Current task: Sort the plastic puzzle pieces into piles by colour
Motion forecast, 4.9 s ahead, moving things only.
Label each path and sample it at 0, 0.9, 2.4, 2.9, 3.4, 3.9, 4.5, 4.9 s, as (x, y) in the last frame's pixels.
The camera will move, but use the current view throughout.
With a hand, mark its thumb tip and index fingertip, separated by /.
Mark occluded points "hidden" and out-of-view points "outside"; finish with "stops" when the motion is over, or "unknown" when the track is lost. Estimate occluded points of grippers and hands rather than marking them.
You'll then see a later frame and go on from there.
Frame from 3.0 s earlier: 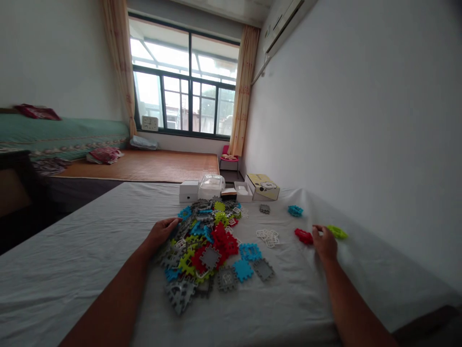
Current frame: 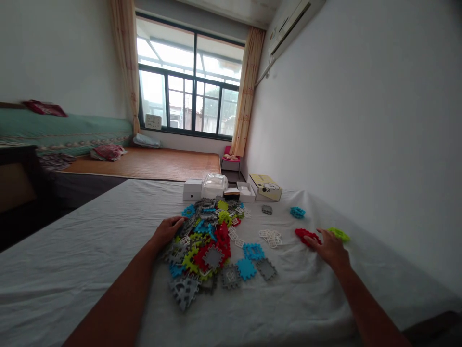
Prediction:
red open puzzle piece: hidden (254, 227) (311, 240) hidden hidden hidden hidden hidden
small red puzzle piece: hidden hidden (234, 231) (313, 227) hidden hidden hidden hidden
red triangular piece: hidden hidden hidden hidden (224, 233) (226, 233) (315, 230) (308, 235)
right hand: (304, 234)/(312, 228) (251, 235)/(251, 221) (237, 231)/(236, 235) (309, 229)/(310, 231) (261, 231)/(257, 224) (240, 233)/(234, 233) (312, 226)/(312, 226) (264, 239)/(259, 231)

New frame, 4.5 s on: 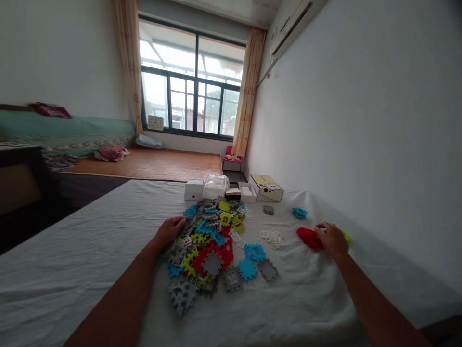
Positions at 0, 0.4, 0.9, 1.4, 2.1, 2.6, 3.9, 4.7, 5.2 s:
white lattice piece: (236, 236) (236, 236) (235, 235) (267, 228) (267, 230) (267, 231) hidden hidden hidden
right hand: (314, 227)/(314, 227) (265, 240)/(260, 231) (242, 242)/(243, 239) (259, 224)/(260, 227) (251, 229)/(246, 226) (237, 240)/(233, 230) (235, 237)/(235, 232) (237, 231)/(230, 217) (240, 239)/(238, 234)

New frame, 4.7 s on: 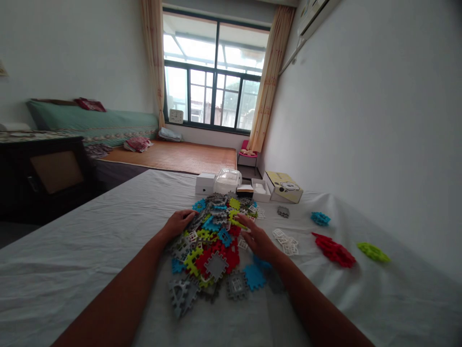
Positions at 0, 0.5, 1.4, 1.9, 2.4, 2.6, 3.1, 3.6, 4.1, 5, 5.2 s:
blue open square piece: (261, 262) (261, 262) (261, 262) (261, 262) (260, 254) (261, 247) (320, 215) (330, 223) (330, 223) hidden hidden
white window piece: (243, 244) (243, 244) (246, 246) (279, 239) hidden hidden hidden hidden hidden hidden hidden
blue puzzle piece: hidden hidden hidden hidden hidden hidden hidden (223, 237) (225, 238) (311, 224) (331, 221)
right hand: (246, 233)/(239, 216) (248, 240)/(247, 234) (245, 245)/(245, 246) (268, 242)/(265, 235) (263, 251)/(258, 248) (261, 246)/(258, 242) (320, 215)/(319, 216) unknown

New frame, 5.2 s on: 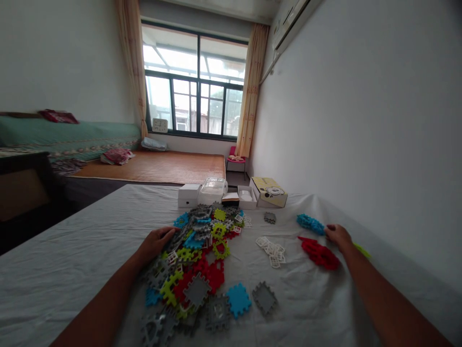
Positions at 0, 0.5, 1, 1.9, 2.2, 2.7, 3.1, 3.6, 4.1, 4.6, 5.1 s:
blue solid square piece: (238, 300) (238, 300) (276, 264) (312, 229) stops
lime open puzzle piece: hidden (219, 231) (219, 231) (219, 231) (219, 231) (219, 242) (279, 247) (357, 253) (357, 253) hidden hidden
lime square frame piece: (221, 249) (221, 249) (221, 249) (221, 249) (221, 249) (221, 249) (221, 249) (221, 249) (223, 252) (339, 235) hidden
right hand: (321, 225)/(321, 223) (279, 242)/(274, 237) unknown

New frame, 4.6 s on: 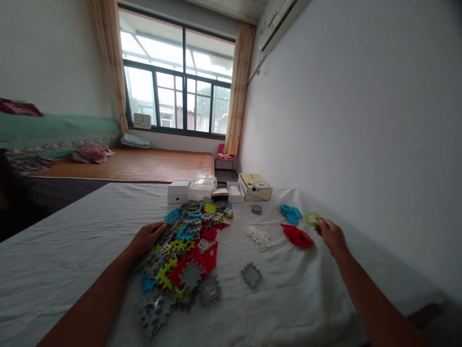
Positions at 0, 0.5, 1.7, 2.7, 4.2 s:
lime square frame piece: (313, 220) hidden (322, 249) hidden hidden
lime toothed piece: hidden (181, 248) (196, 243) (332, 241) hidden
lime frame piece: hidden hidden hidden (200, 243) (339, 230)
left hand: (169, 226)/(172, 226) (169, 226)/(172, 227) (164, 223)/(170, 223) (158, 220)/(161, 219) (163, 222)/(166, 221)

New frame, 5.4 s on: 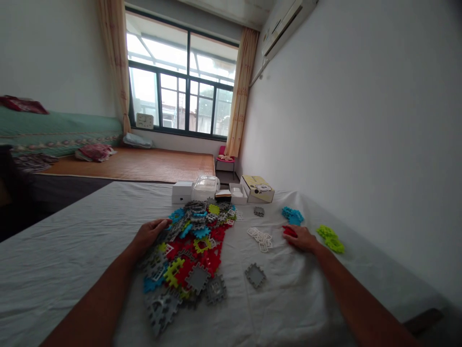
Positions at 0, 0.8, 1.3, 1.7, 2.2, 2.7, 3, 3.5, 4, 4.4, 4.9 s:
grey square piece: (255, 276) (255, 276) (255, 276) (255, 276) (255, 276) (253, 266) (269, 215) (265, 213) stops
lime open square piece: (204, 244) (199, 246) (251, 229) (288, 234) (330, 240) stops
red toothed piece: (297, 234) (310, 251) (310, 251) (310, 251) hidden hidden hidden hidden hidden hidden hidden
right hand: (284, 234)/(285, 226) (197, 254)/(207, 244) (257, 229)/(254, 228) unknown

